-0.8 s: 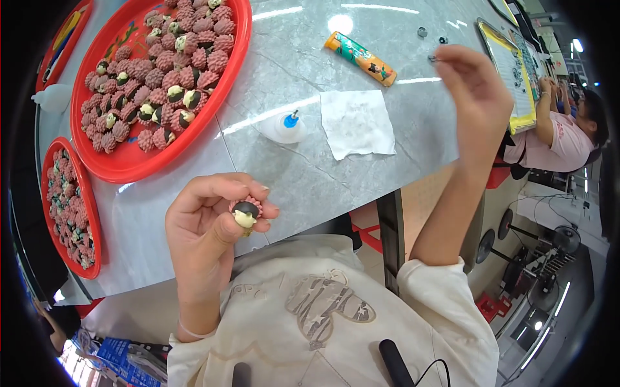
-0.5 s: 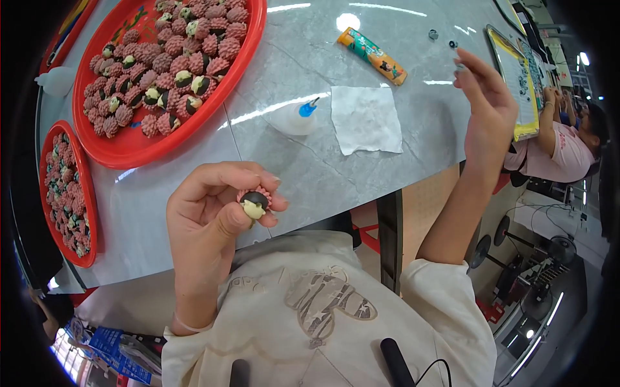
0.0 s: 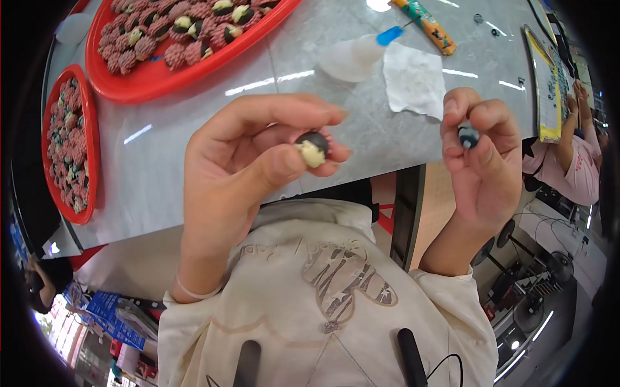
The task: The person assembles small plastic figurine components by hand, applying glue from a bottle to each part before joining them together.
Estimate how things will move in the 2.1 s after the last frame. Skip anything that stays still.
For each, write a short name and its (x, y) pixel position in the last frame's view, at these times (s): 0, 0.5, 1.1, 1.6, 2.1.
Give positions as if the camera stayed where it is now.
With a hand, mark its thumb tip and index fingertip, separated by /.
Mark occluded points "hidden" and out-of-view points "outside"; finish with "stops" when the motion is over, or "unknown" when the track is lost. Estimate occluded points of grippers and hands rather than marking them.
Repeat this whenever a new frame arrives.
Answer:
pink-capped figurine head: (312, 148) (313, 148) (319, 154) (81, 135) hidden
small blue-gray figurine body: (468, 136) (353, 153) (341, 157) (87, 132) hidden
left hand: (298, 150)/(308, 107) (309, 158)/(309, 107) (314, 182)/(310, 125) (114, 131)/(104, 101) (85, 146)/(79, 135)
right hand: (488, 149)/(466, 111) (364, 171)/(383, 132) (335, 167)/(359, 150) (380, 184)/(393, 121) (402, 128)/(397, 108)

